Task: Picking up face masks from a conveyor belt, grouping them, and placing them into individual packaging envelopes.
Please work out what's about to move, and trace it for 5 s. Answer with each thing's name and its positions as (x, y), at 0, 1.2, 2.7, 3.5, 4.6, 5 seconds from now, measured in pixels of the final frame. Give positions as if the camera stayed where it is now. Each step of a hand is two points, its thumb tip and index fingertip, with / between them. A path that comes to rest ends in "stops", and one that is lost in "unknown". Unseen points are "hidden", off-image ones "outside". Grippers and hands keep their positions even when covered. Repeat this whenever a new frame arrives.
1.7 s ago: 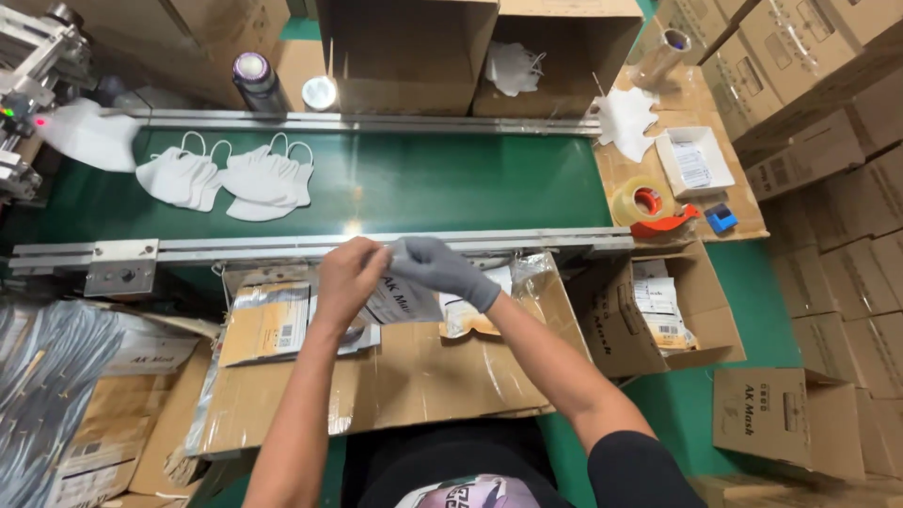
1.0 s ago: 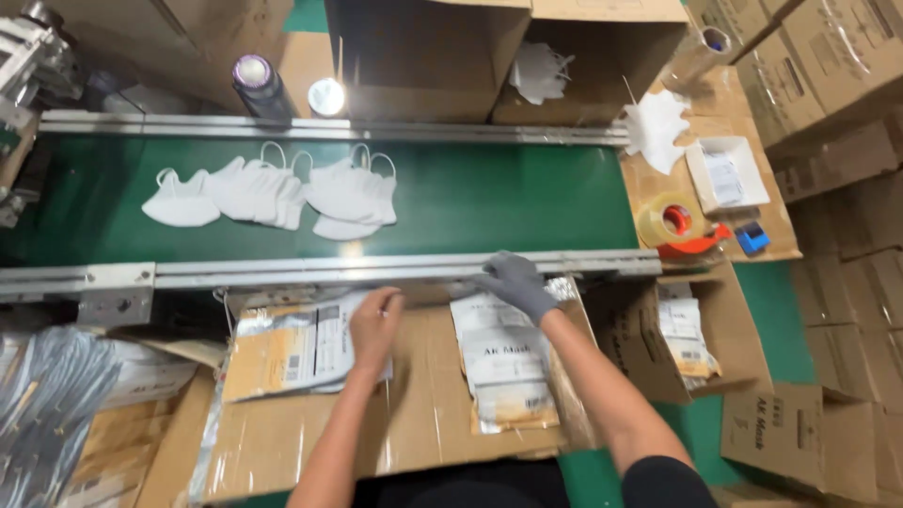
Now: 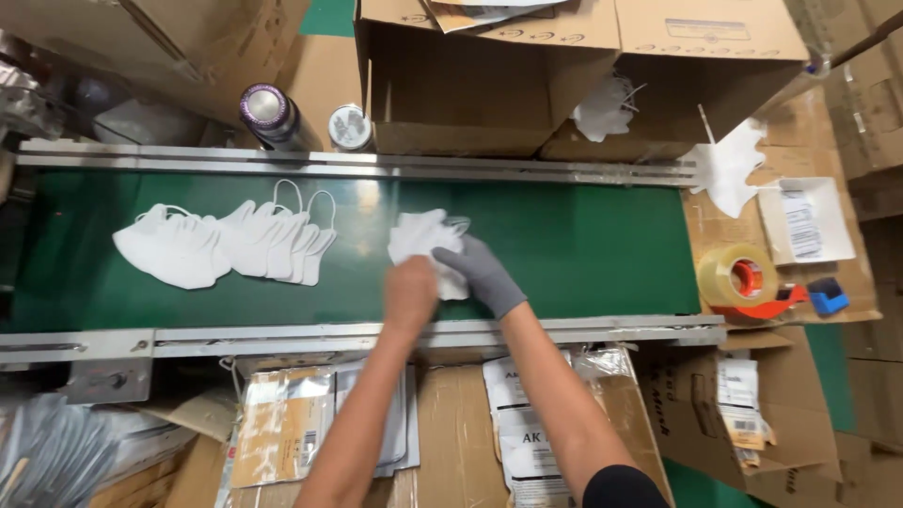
stack of white face masks: (429, 248) (407, 255) (465, 349) (452, 323) (361, 299) (367, 343)
left hand: (419, 268)/(416, 268) (278, 243)/(262, 239) (375, 291)/(348, 276) (380, 280)/(358, 261) (375, 300)/(355, 288) (382, 336)/(355, 283)
right hand: (449, 249)/(451, 238) (439, 254)/(441, 240) (478, 294)/(484, 281) (481, 283)/(486, 265) (398, 308)/(384, 255) (386, 334)/(380, 279)

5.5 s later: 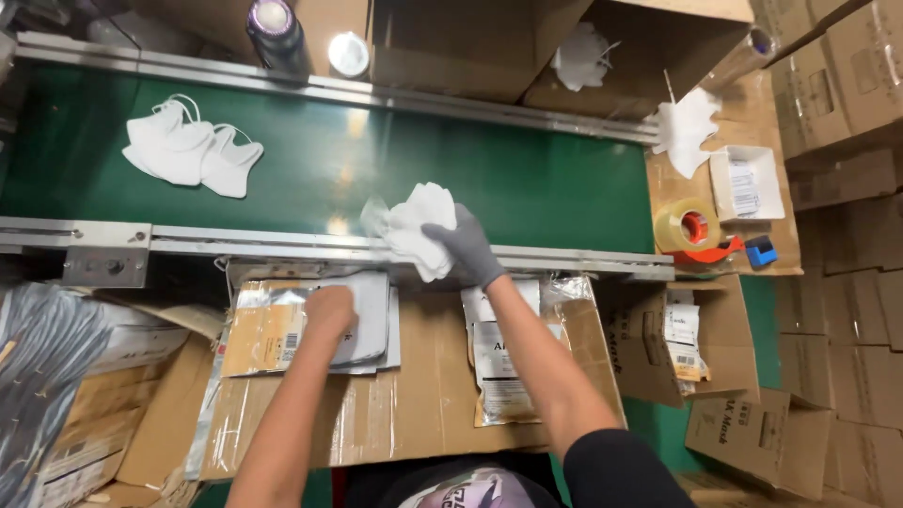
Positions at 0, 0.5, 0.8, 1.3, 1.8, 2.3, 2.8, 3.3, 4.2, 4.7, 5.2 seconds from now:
stack of white face masks: (418, 229) (377, 255) (381, 294) (396, 293) (410, 325) hidden hidden hidden hidden hidden hidden
AK Mask packaging envelope: (299, 325) (295, 327) (287, 332) (376, 327) (404, 309) (429, 331) (427, 347) (415, 308) (487, 310) stops
stack of white face masks: (198, 152) (198, 152) (198, 152) (198, 152) (198, 152) (198, 152) (198, 152) (198, 152) (359, 134) (352, 86) (419, 137)
left hand: (359, 310)/(349, 307) (342, 299)/(340, 298) (325, 304)/(322, 307) (355, 295)/(353, 299) (386, 284)/(362, 273) (411, 317)/(381, 302) (391, 284)/(391, 287) (358, 249)/(361, 262) (294, 199)/(291, 197) (307, 153)/(298, 154) (333, 151)/(318, 139)
right hand: (421, 235)/(435, 213) (395, 276)/(394, 245) (393, 287)/(387, 275) (407, 296)/(408, 283) (442, 288)/(441, 272) (423, 303)/(420, 284) (424, 313)/(430, 305) (448, 363)/(448, 366) (369, 143)/(407, 160) (381, 142)/(386, 135) (433, 192)/(432, 181)

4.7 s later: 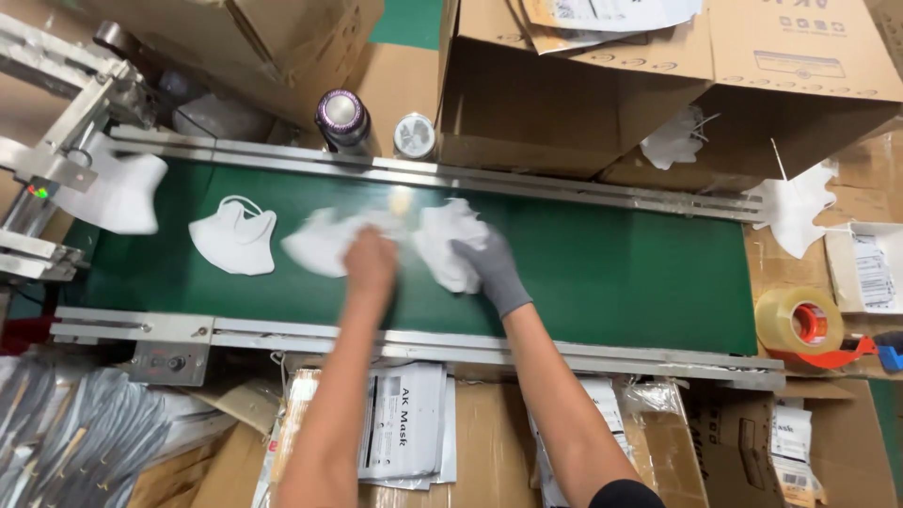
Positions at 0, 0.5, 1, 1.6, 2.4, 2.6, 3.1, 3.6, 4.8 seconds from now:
stack of white face masks: (449, 243) (520, 311) (521, 265) (511, 305) (577, 403) (577, 391) (575, 393) (558, 358) (461, 357)
left hand: (384, 245)/(375, 246) (412, 252)/(398, 241) (459, 270)/(450, 257) (434, 329)/(420, 306) (445, 355)/(415, 304) (445, 356)/(416, 304) (450, 365)/(417, 310) (477, 298)/(439, 268) (437, 342)/(390, 295)
right hand: (460, 238)/(465, 228) (515, 295)/(512, 279) (520, 254)/(518, 238) (506, 284)/(499, 263) (555, 320)/(552, 303) (554, 316)/(552, 300) (556, 320)/(551, 307) (552, 324)/(546, 308) (451, 339)/(452, 304)

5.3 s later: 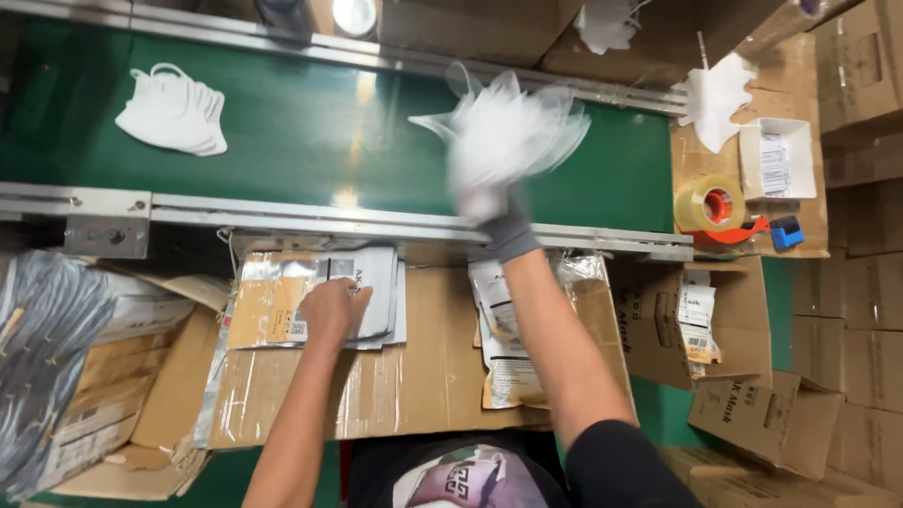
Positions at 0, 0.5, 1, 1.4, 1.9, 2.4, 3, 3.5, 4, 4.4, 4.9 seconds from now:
stack of white face masks: (501, 138) (366, 269) (409, 301) hidden hidden hidden hidden hidden hidden hidden hidden
AK Mask packaging envelope: (303, 298) (298, 310) (368, 284) (400, 245) (405, 304) (421, 314) (544, 312) (514, 286) stops
small cardboard box of mask packets: (694, 322) (694, 322) (694, 322) (694, 322) (694, 322) (694, 322) (694, 322) (694, 322) (710, 336) (673, 306) (671, 312)
left hand: (368, 283)/(357, 284) (365, 295)/(362, 295) (400, 259)/(398, 259) (402, 281)/(421, 253) (393, 273)/(389, 261) (406, 280)/(397, 285) (446, 278)/(438, 267) (535, 384)/(539, 327) (687, 322)/(705, 297) (668, 306)/(666, 291) (663, 313)/(645, 288)
right hand: (432, 194)/(434, 167) (400, 265)/(389, 256) (409, 278)/(420, 254) (415, 268)/(415, 248) (441, 287)/(452, 285) (438, 304)/(424, 291) (579, 328)/(576, 294) (640, 365)/(647, 352) (696, 415)/(707, 411) (646, 302)/(656, 281) (795, 302)/(768, 292)

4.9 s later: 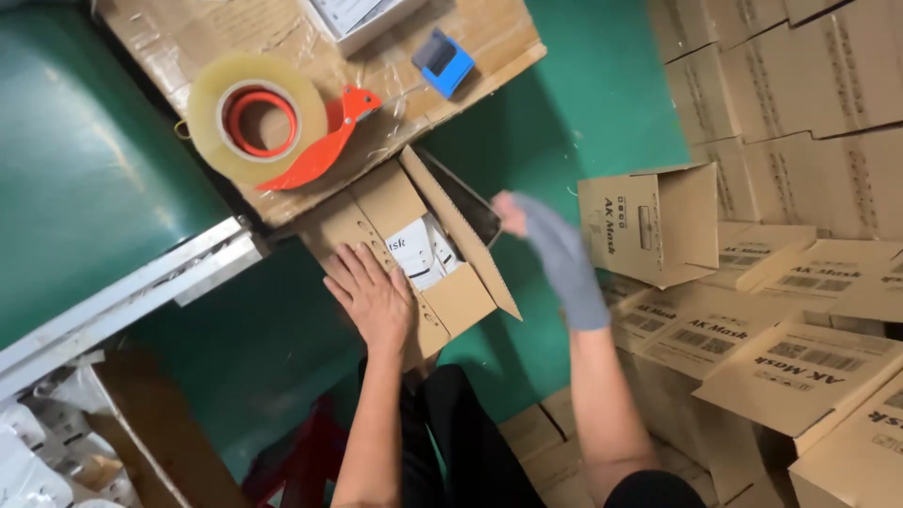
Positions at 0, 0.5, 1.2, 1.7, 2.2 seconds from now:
small cardboard box of mask packets: (409, 261) (405, 261) (421, 250) (432, 273) (430, 266)
orange tape dispenser with clear tape roll: (268, 126) (268, 126) (268, 126) (258, 127) (433, 295)
left hand: (395, 273)/(355, 251) (431, 235)/(418, 190) (447, 242)/(438, 210) (328, 190)/(276, 146) (407, 308)/(399, 315)
right hand: (499, 230)/(476, 210) (392, 335)/(390, 319) (534, 171)/(537, 170) (449, 271)/(451, 238) (449, 267)/(451, 240)

